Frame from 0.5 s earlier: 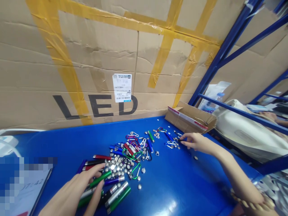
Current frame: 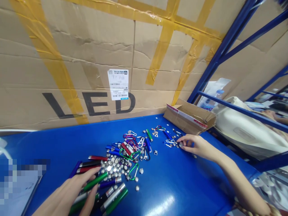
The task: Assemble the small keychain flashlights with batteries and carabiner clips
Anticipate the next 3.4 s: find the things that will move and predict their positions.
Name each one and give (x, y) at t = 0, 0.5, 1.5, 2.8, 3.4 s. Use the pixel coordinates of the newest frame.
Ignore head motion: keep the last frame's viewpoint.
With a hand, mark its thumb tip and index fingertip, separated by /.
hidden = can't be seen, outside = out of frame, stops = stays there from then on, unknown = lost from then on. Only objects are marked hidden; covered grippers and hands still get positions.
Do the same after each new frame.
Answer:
green flashlight body: hidden (98, 180) (100, 171) stops
green flashlight body: (81, 203) (81, 203) hidden outside outside
right hand: (180, 146)/(177, 143) (187, 151)/(185, 150) outside/(118, 203) (125, 163)/(123, 163) (123, 159)/(123, 159)

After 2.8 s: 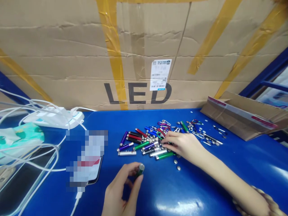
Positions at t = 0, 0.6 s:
green flashlight body: (139, 171) (131, 168)

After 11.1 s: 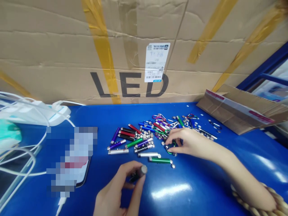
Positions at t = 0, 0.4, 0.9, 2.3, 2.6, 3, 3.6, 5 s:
green flashlight body: (139, 173) (121, 154) (101, 137) (115, 123) (121, 123) (127, 127) (120, 130) (132, 132)
silver flashlight end cap: hidden hidden (154, 139) (134, 122) (137, 117) (136, 123) (135, 127) (140, 123)
left hand: (139, 174)/(142, 165) (125, 157)/(128, 150) (104, 137)/(113, 131) (119, 124)/(140, 117) (122, 120)/(140, 115) (128, 127)/(143, 131) (116, 130)/(139, 125) (131, 131)/(138, 141)
right hand: (168, 151)/(166, 146) (164, 147)/(162, 144) (155, 140)/(154, 139) (137, 121)/(138, 123) (136, 113)/(133, 113) (148, 122)/(127, 126) (129, 129)/(143, 137) (142, 123)/(146, 129)

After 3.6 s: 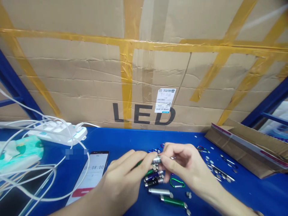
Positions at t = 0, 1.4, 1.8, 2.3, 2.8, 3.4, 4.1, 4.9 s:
green flashlight body: (144, 161) (151, 163) (157, 173) (156, 170) (150, 157) (147, 158) (147, 159) (145, 158)
silver flashlight end cap: (158, 160) (158, 155) (162, 164) (164, 163) (169, 156) (166, 145) (159, 155) hidden
left hand: (141, 160)/(159, 158) (152, 163)/(156, 173) (156, 174)/(171, 175) (157, 170)/(166, 186) (158, 159)/(164, 161) (158, 159)/(157, 153) (150, 159)/(161, 154) (149, 158)/(153, 149)
right hand: (155, 162)/(164, 170) (161, 156)/(163, 161) (160, 165)/(172, 171) (162, 170)/(155, 160) (170, 159)/(163, 153) (169, 149)/(163, 144) (162, 156)/(161, 162) (148, 155)/(147, 156)

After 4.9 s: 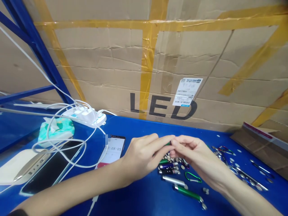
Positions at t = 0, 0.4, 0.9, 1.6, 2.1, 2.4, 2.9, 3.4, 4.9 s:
green flashlight body: (166, 145) (156, 149) (167, 152) (152, 134) (148, 129) (148, 129) (152, 133) (160, 145) (163, 154)
silver flashlight end cap: hidden hidden hidden hidden hidden hidden (172, 131) (178, 134) (174, 154)
left hand: (170, 145)/(174, 137) (175, 146)/(180, 152) (175, 161)/(180, 154) (164, 133)/(160, 134) (163, 124)/(156, 127) (165, 124)/(156, 126) (167, 129)/(159, 132) (175, 146)/(169, 145) (175, 159)/(166, 157)
right hand: (170, 142)/(167, 144) (172, 154)/(183, 162) (175, 145)/(180, 159) (165, 144)/(165, 143) (139, 170)/(135, 164) (138, 168)/(133, 163) (170, 136)/(168, 129) (181, 135)/(176, 131) (171, 157)/(169, 140)

